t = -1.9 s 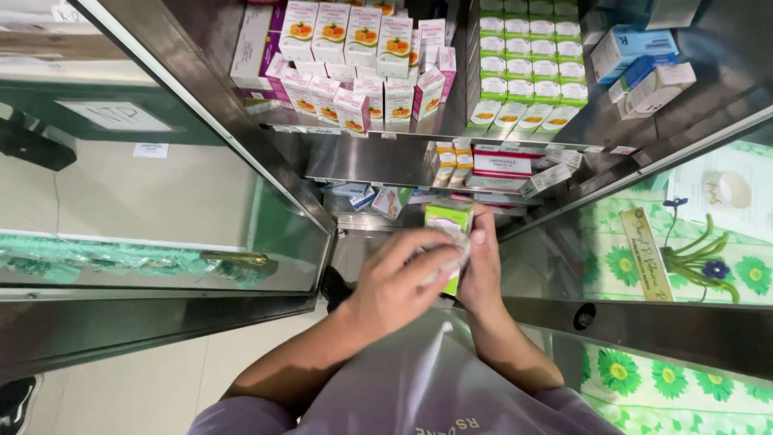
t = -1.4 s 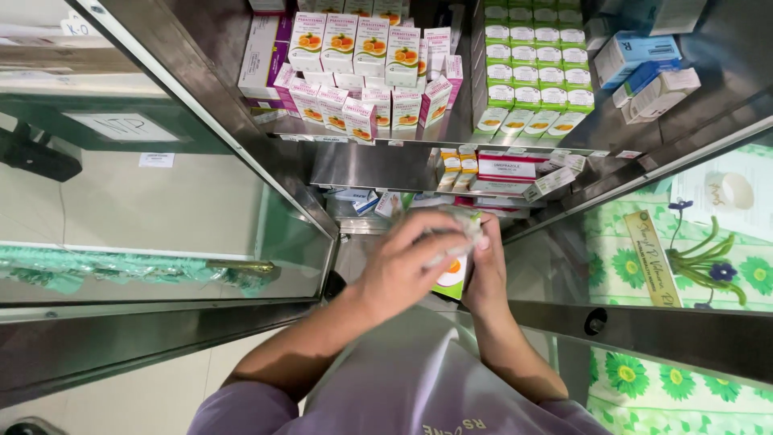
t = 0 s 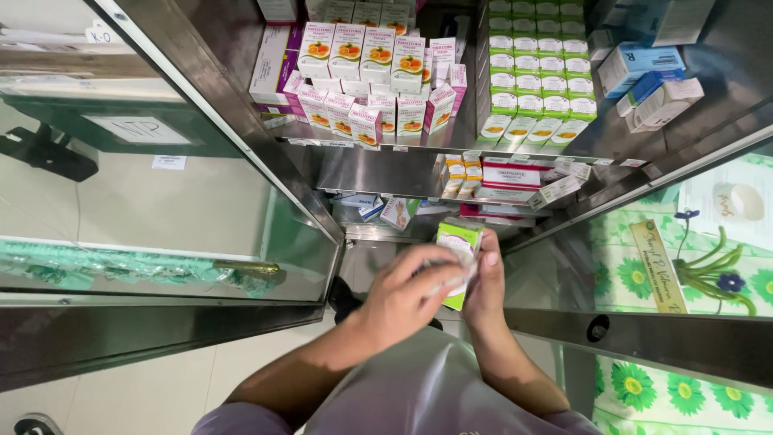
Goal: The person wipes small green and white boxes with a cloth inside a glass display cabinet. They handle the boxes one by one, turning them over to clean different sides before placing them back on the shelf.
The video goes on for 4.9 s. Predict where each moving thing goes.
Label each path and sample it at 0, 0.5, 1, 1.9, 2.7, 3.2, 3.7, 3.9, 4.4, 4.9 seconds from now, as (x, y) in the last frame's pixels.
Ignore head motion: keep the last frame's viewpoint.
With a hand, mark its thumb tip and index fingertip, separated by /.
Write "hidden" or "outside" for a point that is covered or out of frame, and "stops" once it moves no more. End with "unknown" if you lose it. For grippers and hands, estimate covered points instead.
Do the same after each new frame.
crumpled white cloth: (455, 263) (435, 277) (438, 303) (426, 256) (378, 278) (249, 236) (227, 288) (234, 308) outside outside
green and white medicine box: (455, 263) (451, 258) (465, 259) (438, 273) (393, 248) (308, 255) (283, 272) (270, 285) (273, 386) (265, 432)
left hand: (453, 278)/(463, 270) (441, 282)/(453, 278) (450, 305)/(458, 300) (435, 261)/(440, 253) (394, 286)/(387, 268) (268, 237)/(256, 225) (236, 278)/(227, 272) (245, 301)/(233, 295) (250, 426)/(232, 429) outside
right hand: (498, 256)/(466, 232) (491, 244)/(458, 231) (486, 234)/(468, 223) (462, 235)/(437, 221) (411, 224)/(390, 215) (309, 213)/(294, 217) (262, 242)/(249, 253) (247, 262)/(234, 278) (238, 369)/(230, 386) (235, 414)/(230, 434)

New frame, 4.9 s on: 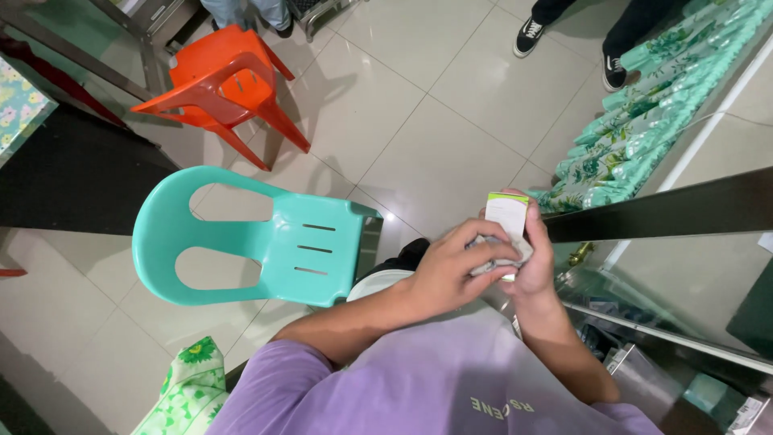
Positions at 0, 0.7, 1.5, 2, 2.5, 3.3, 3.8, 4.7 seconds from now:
crumpled white cloth: (502, 254) (551, 237) (627, 275) (630, 310) (651, 366) outside outside outside
green and white medicine box: (505, 230) (544, 248) (620, 256) (611, 295) (598, 351) outside outside outside
left hand: (511, 269)/(518, 256) (561, 250)/(572, 240) (620, 287)/(636, 286) (610, 317)/(637, 324) (640, 377)/(667, 390) outside outside outside
right hand: (537, 210)/(508, 192) (584, 223)/(560, 200) (674, 268)/(657, 229) (672, 326)/(646, 276) (653, 376)/(652, 330) outside outside outside

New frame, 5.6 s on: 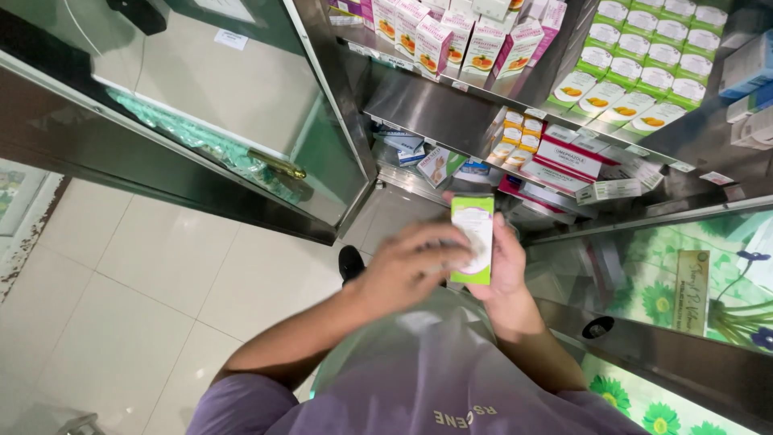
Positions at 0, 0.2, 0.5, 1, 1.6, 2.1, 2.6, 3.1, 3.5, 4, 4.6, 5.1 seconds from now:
crumpled white cloth: (461, 253) (448, 205) (470, 261) (482, 262) (479, 255) (506, 261) (502, 249) (475, 227) (473, 186) (522, 178) (516, 240) (528, 153)
green and white medicine box: (472, 239) (457, 253) (487, 230) (496, 234) (507, 228) (569, 229) (557, 224) (508, 186) (509, 148) (571, 177) (613, 179) (611, 73)
left hand: (457, 263)/(470, 256) (451, 227)/(462, 218) (472, 273)/(486, 273) (479, 277)/(492, 279) (478, 268)/(488, 271) (514, 272)/(525, 267) (504, 267)/(515, 264) (482, 241)/(490, 239) (476, 202)/(486, 199) (524, 200)/(541, 179) (523, 253)/(537, 228) (541, 163)/(552, 129)
right hand: (500, 218)/(454, 199) (491, 229)/(447, 220) (517, 216)/(466, 189) (523, 225)/(478, 202) (513, 238)/(480, 211) (472, 255)/(510, 228) (472, 252)/(519, 241) (447, 237)/(493, 212) (457, 208)/(510, 194) (480, 222)/(538, 192) (544, 221)/(593, 197) (534, 142)/(605, 132)

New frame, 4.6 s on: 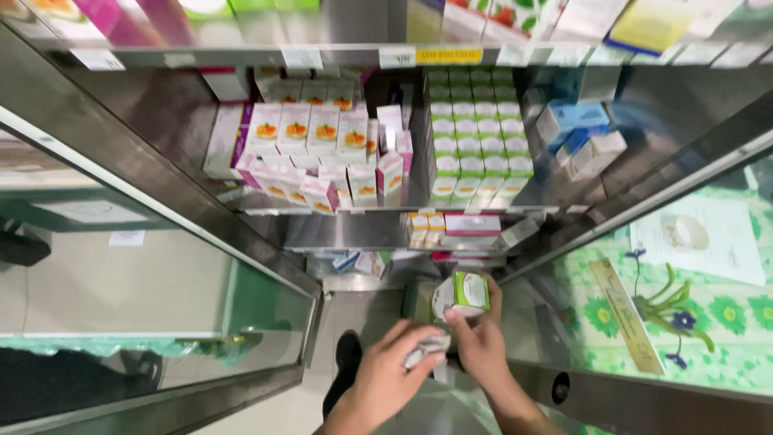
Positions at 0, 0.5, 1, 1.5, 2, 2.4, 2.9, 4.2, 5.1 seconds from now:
crumpled white cloth: (426, 349) (415, 252) (438, 152) (434, 164) (387, 230) (346, 303) (305, 259) (259, 38) (240, 50)
green and white medicine box: (461, 296) (408, 180) (440, 98) (442, 114) (447, 147) stops
green and white medicine box: (297, 5) (297, 5) (297, 5) (297, 5) (297, 5) (297, 5) (297, 5) outside outside
left hand: (438, 359)/(438, 332) (429, 257)/(425, 226) (447, 164)/(443, 139) (444, 173)/(439, 147) (398, 231)/(390, 211) (352, 297)/(344, 279) (309, 248)/(301, 228) (262, 23)/(254, 18) (224, 10)/(225, 29)
right hand: (449, 313)/(479, 275) (416, 243)/(463, 220) (469, 155)/(483, 134) (460, 172)/(474, 153) (431, 233)/(442, 213) (391, 308)/(395, 281) (385, 266)/(389, 236) (314, 33)/outside (295, 12)/outside

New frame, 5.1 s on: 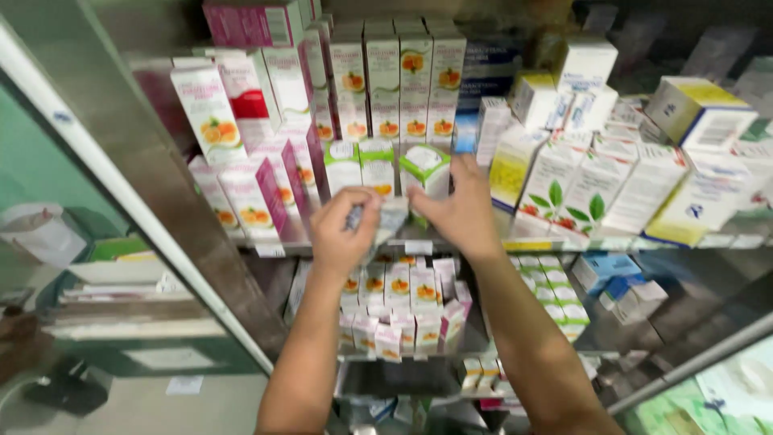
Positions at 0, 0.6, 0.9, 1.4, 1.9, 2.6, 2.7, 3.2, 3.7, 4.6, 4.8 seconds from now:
crumpled white cloth: (380, 221) outside outside outside outside outside outside outside outside outside outside
green and white medicine box: (425, 179) (500, 421) outside outside outside outside outside outside outside outside outside
left hand: (375, 199)/(373, 208) outside/(495, 414) outside outside outside outside outside outside outside outside outside
right hand: (406, 194)/(435, 168) (509, 400)/(498, 386) outside/(494, 427) outside/(511, 423) outside/(506, 414) outside outside outside/(528, 407) outside/(545, 418) outside outside

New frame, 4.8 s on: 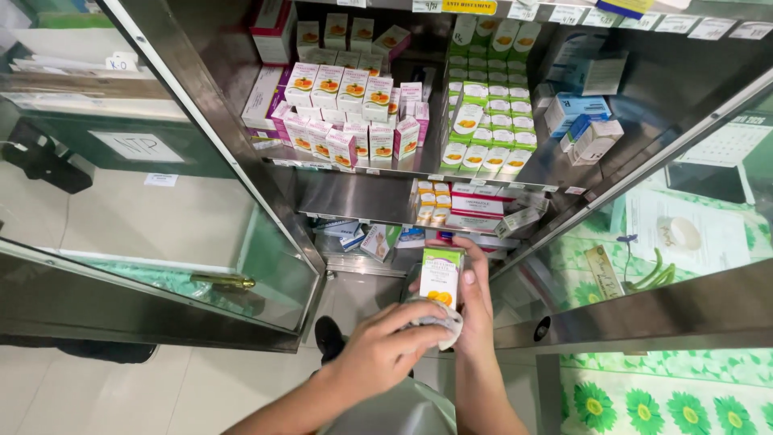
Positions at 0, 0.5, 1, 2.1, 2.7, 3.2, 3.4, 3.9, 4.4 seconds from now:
crumpled white cloth: (440, 324) (439, 319) (441, 325) (422, 302) (414, 312) (419, 301) (411, 294) (404, 311) (424, 328)
green and white medicine box: (438, 288) (436, 305) (440, 292) (438, 317) (438, 311) (437, 305) (431, 315) (436, 321) (446, 323)
left hand: (430, 341)/(449, 332) (437, 333)/(446, 321) (436, 342)/(447, 329) (413, 316)/(427, 301) (428, 317)/(419, 311) (429, 322)/(440, 312) (419, 310)/(429, 299) (417, 326)/(419, 305) (435, 345)/(438, 322)
right hand: (466, 273)/(457, 239) (460, 291)/(449, 253) (464, 269)/(428, 261) (451, 303)/(430, 284) (461, 299)/(443, 277) (459, 292)/(446, 268) (450, 299)/(436, 276) (458, 313)/(439, 278) (465, 314)/(458, 264)

